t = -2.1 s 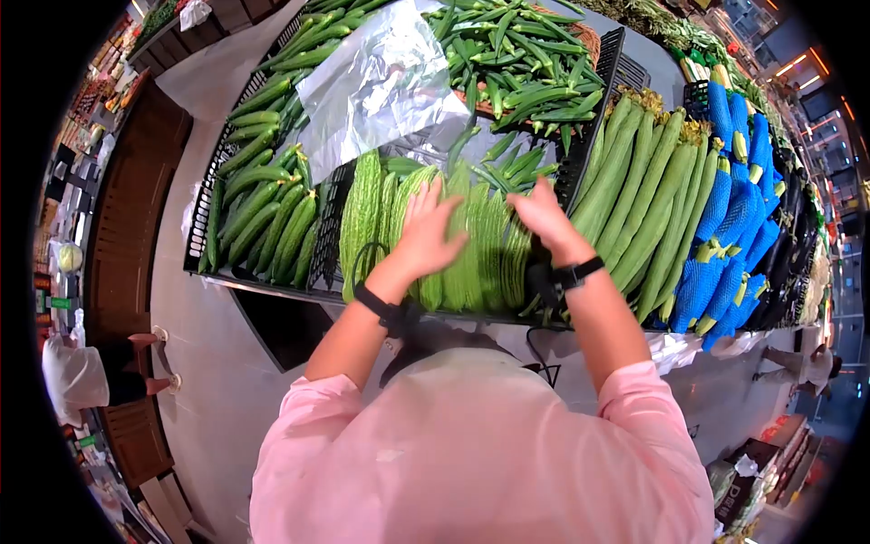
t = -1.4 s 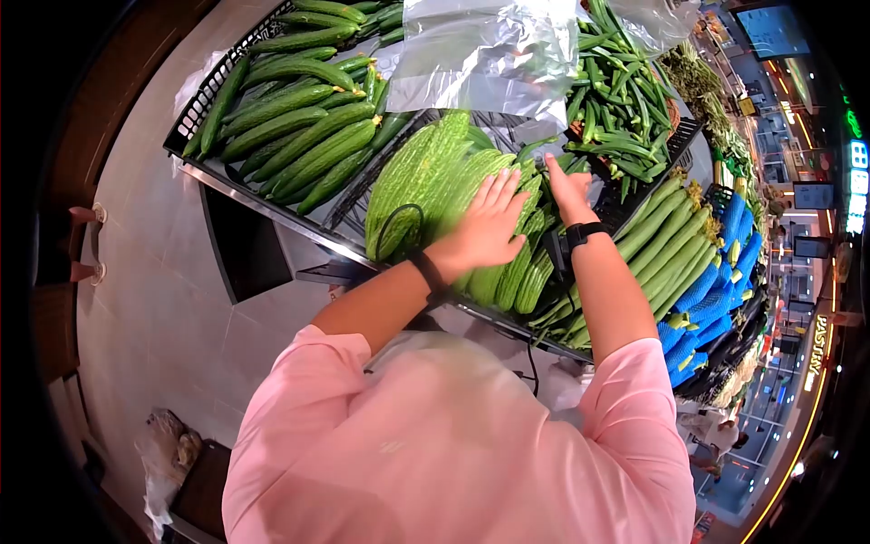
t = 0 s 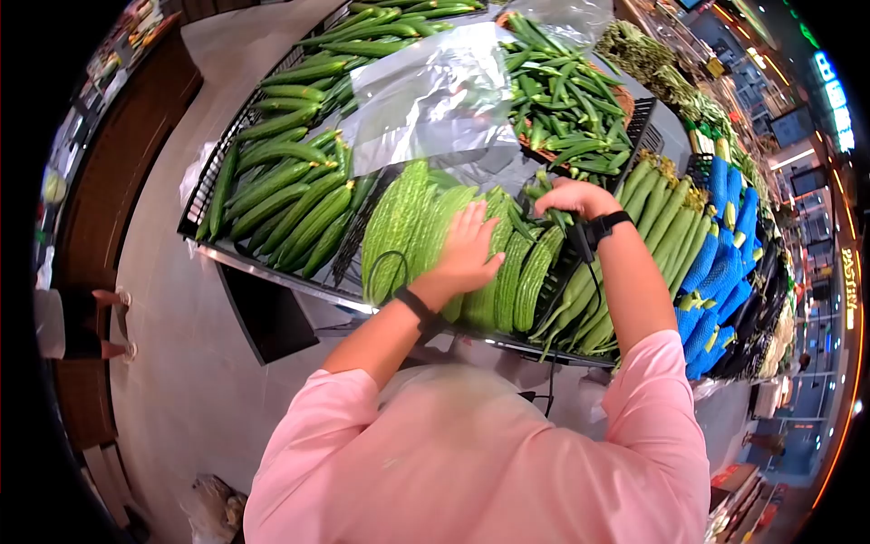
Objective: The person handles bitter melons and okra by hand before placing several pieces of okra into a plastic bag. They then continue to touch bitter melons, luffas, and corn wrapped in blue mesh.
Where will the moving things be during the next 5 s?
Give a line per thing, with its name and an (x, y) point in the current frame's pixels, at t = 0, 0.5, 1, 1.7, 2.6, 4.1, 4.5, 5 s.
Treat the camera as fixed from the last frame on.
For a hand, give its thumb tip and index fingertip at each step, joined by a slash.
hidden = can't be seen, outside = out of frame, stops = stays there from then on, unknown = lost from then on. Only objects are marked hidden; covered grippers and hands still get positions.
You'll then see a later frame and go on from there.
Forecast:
bunch of okra: (546, 199) (579, 268) (633, 302) (627, 335) (634, 323) (630, 292) (550, 242) (517, 269)
small bunch of okra: (517, 218) (517, 218) hidden hidden (546, 225) (549, 230) (517, 265) (504, 270)
left hand: (501, 255)/(494, 217) (523, 256)/(528, 225) (519, 233)/(526, 220) (528, 227)/(524, 219) (541, 241)/(538, 225) (549, 206)/(554, 199) (511, 236)/(532, 232) (481, 230)/(523, 235)
right hand: (537, 210)/(541, 206) (572, 293)/(573, 259) (620, 315)/(625, 287) (612, 345)/(621, 321) (621, 336)/(630, 310) (616, 301)/(627, 275) (537, 247)/(551, 214) (533, 240)/(532, 225)

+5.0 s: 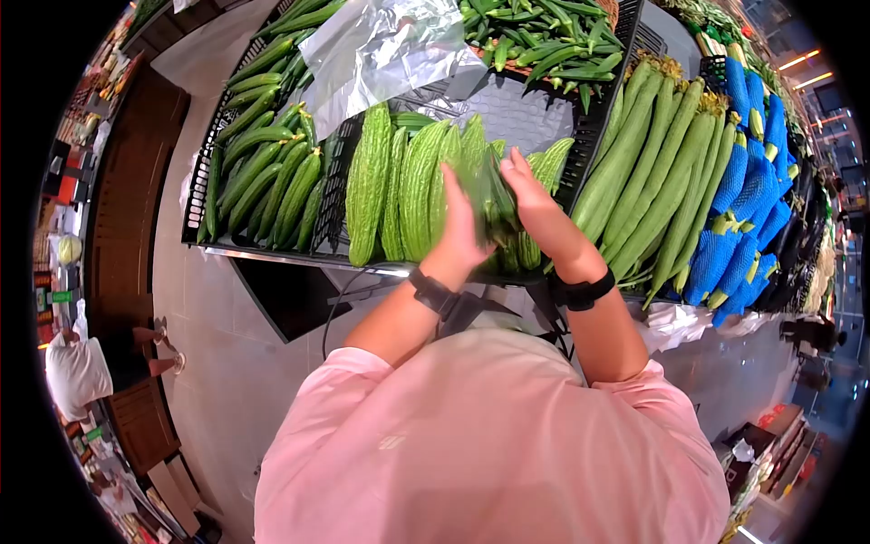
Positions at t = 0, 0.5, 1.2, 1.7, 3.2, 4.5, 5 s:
bunch of okra: (498, 201) (514, 207) (530, 150) outside hidden hidden hidden
small bunch of okra: (481, 204) (499, 205) (516, 158) outside hidden hidden hidden
left hand: (448, 164)/(504, 162) (456, 169)/(511, 167) (512, 119)/(526, 108) (594, 5)/outside (529, 21)/(525, 14) (574, 72)/(580, 22) outside
right hand: (503, 164)/(510, 148) (575, 178)/(540, 155) (531, 130)/(545, 99) (568, 34)/outside (588, 83)/(603, 40) (599, 54)/(588, 46) outside

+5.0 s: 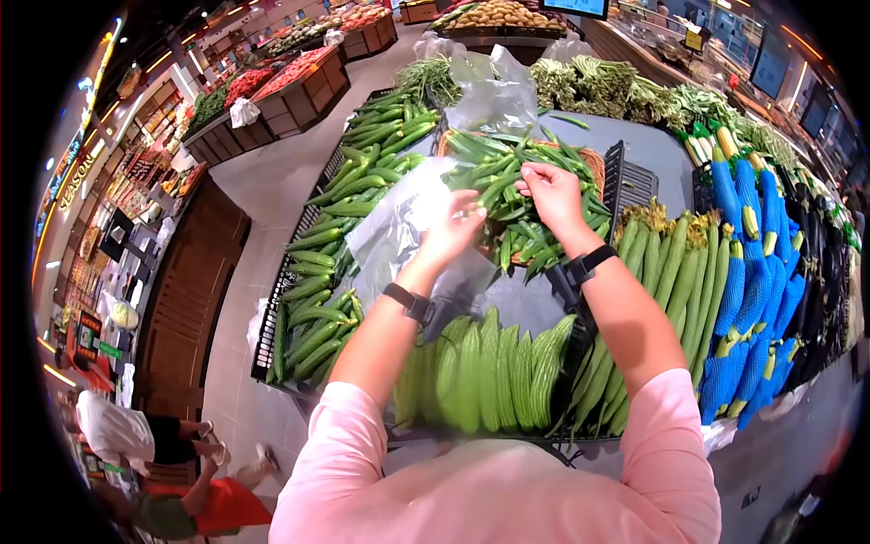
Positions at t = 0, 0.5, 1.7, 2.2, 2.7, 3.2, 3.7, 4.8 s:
single okra pod: hidden hidden hidden (563, 318) (577, 341) (442, 393) (325, 435) (342, 422)
few okra pods: (441, 317) (441, 317) (441, 317) (441, 317) (441, 317) (441, 317) (440, 306) (451, 300)
left hand: (484, 213)/(476, 195) (433, 149)/(414, 140) (404, 390)/(426, 387) (406, 399)/(426, 396) (452, 394)/(465, 388) (453, 415)/(457, 397) (329, 433)/(328, 421) (347, 420)/(348, 407)
right hand: (523, 169)/(520, 166) (511, 158)/(516, 133) (580, 329)/(568, 310) (580, 328)/(564, 302) (593, 332)/(585, 314) (466, 359)/(460, 351) (447, 316)/(443, 303) (464, 306)/(454, 292)

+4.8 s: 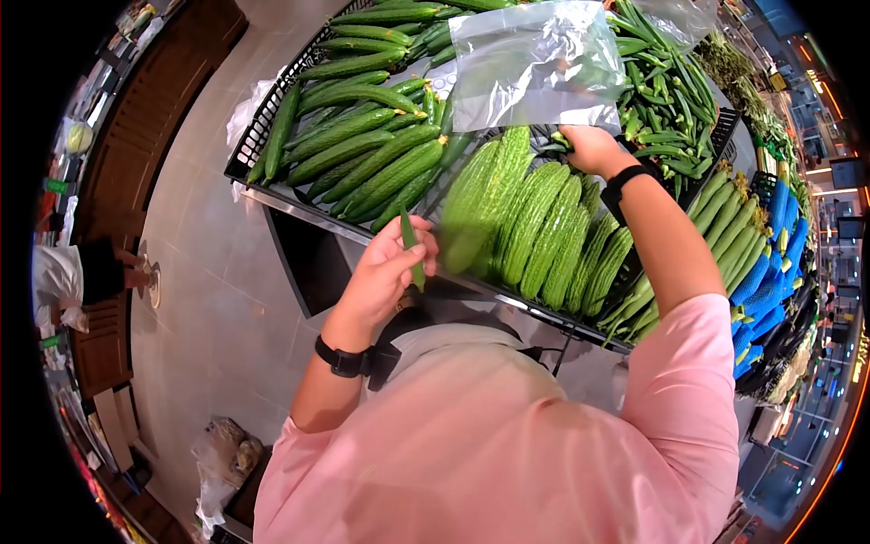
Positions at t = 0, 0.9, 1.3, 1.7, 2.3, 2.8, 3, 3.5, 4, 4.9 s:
single okra pod: (412, 249) (608, 240) hidden hidden hidden hidden hidden hidden hidden hidden
few okra pods: (561, 140) (620, 243) (649, 233) (643, 187) (661, 33) hidden hidden hidden hidden hidden
left hand: (423, 247)/(427, 227) (609, 231)/(623, 230) (643, 227)/(645, 218) (647, 165)/(647, 168) (661, 14)/(665, 19) (602, 36)/(609, 50) (537, 98)/(553, 101) (590, 163)/(596, 157) (549, 186)/(560, 178) (626, 173)/(616, 158)
right hand: (570, 153)/(563, 134) (618, 281)/(632, 232) (655, 267)/(663, 218) (659, 204)/(658, 179) (692, 96)/(694, 80) (691, 131)/(690, 111) (684, 164)/(681, 165) (609, 163)/(600, 151) (589, 128)/(594, 128) (647, 212)/(645, 197)

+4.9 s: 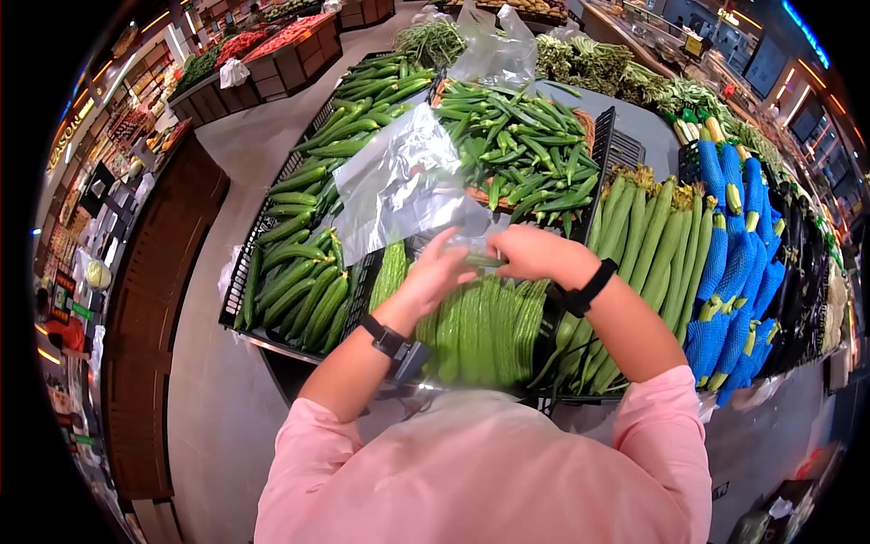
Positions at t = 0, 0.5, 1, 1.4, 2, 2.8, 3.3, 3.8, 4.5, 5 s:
single okra pod: (483, 260) (503, 187) hidden hidden hidden hidden hidden hidden hidden hidden
pale green bitter melon: (390, 279) (390, 279) (390, 279) (390, 279) (390, 279) (385, 307) (395, 303) (393, 304) (394, 299) (393, 306)
long green luffa: (610, 257) (610, 257) (610, 257) (610, 257) (610, 257) (610, 257) (610, 257) (610, 257) (610, 257) (583, 265)
left hand: (463, 247)/(464, 236) (482, 176)/(485, 185) (463, 207)/(471, 209) (441, 275)/(457, 276) (416, 351)/(473, 352) (390, 376)/(370, 354) (388, 363)/(373, 340) (395, 362)/(379, 342) (417, 356)/(405, 335) (570, 355)/(561, 328)
right hand: (504, 270)/(500, 257) (518, 197)/(516, 189) (533, 205)/(539, 182) (493, 298)/(490, 245) (416, 412)/(403, 383) (409, 402)/(410, 364) (391, 372)/(394, 359) (480, 372)/(495, 357) (581, 364)/(584, 364) (634, 358)/(657, 329)

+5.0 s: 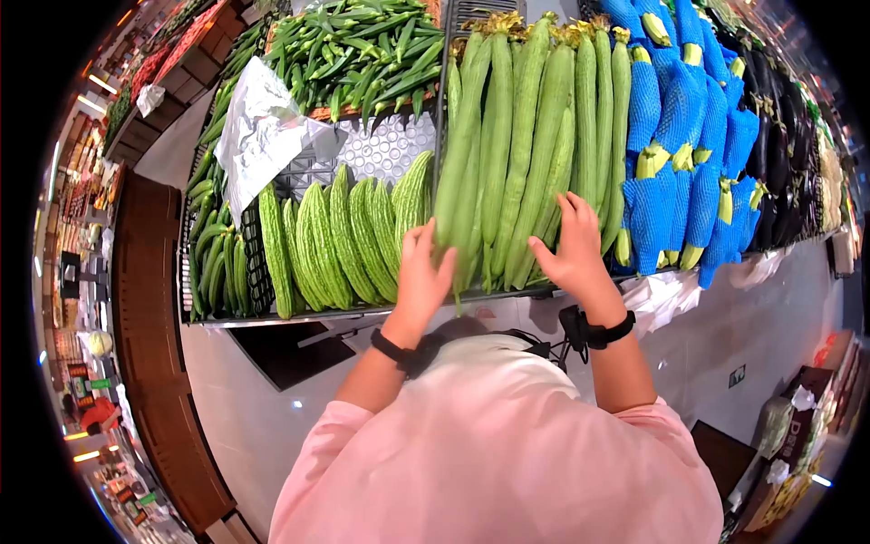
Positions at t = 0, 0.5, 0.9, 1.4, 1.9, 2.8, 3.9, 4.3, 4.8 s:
long green luffa: (461, 143) (465, 146) (480, 156) (478, 151) (484, 142) (490, 145) (474, 143) stops
long green luffa: (453, 98) (453, 98) (453, 98) (455, 153) (464, 151) (461, 148) (454, 135) (454, 124) (454, 124)
left hand: (451, 251)/(432, 222) (459, 258)/(447, 234) (467, 272)/(454, 258) (461, 277)/(449, 247) (455, 279)/(458, 256) (457, 246)/(465, 254) (464, 258)/(449, 215) (465, 280)/(451, 227) (499, 266)/(475, 213)
right hand: (538, 239)/(563, 197) (529, 236)/(532, 217) (485, 255)/(507, 274) (471, 264)/(484, 280) (481, 256)/(490, 272) (510, 262)/(513, 262) (505, 262)/(508, 250) (511, 248)/(547, 233) (530, 230)/(549, 222)

